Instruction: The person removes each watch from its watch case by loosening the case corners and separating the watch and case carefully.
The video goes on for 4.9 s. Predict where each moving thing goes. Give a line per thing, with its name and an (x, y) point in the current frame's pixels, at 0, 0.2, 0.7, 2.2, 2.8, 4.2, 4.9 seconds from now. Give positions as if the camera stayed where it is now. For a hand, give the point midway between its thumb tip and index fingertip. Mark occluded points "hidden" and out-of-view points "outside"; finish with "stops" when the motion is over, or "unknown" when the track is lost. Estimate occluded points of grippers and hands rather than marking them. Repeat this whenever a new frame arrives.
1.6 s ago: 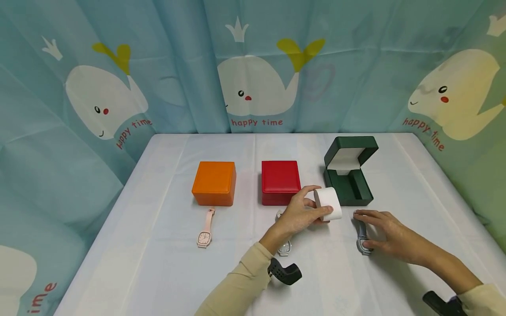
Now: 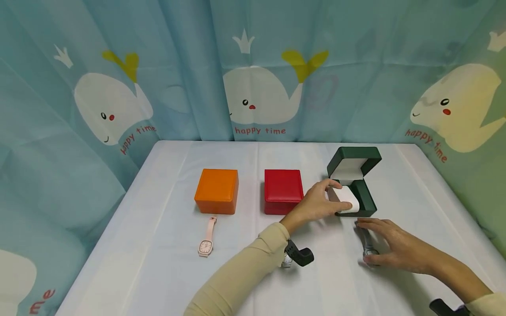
white watch cushion: (345, 199) (343, 196) (348, 193) (355, 191) (355, 194) stops
left hand: (347, 196) (348, 195) (349, 191) (355, 192) (354, 193) (352, 194) (351, 227)
right hand: (359, 240) (361, 230) (370, 207) (368, 208) (368, 208) (369, 193) (353, 140)

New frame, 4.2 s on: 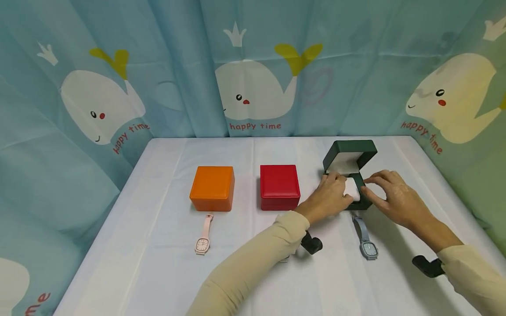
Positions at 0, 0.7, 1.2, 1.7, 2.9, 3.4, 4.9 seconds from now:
green watch box: (349, 176) (346, 177) (346, 178) (346, 180) (347, 185) stops
left hand: (348, 189) (348, 222) (345, 222) (344, 223) (345, 224) (344, 223) (338, 226)
right hand: (365, 187) (349, 135) (346, 145) (345, 152) (342, 169) (343, 178) (344, 183)

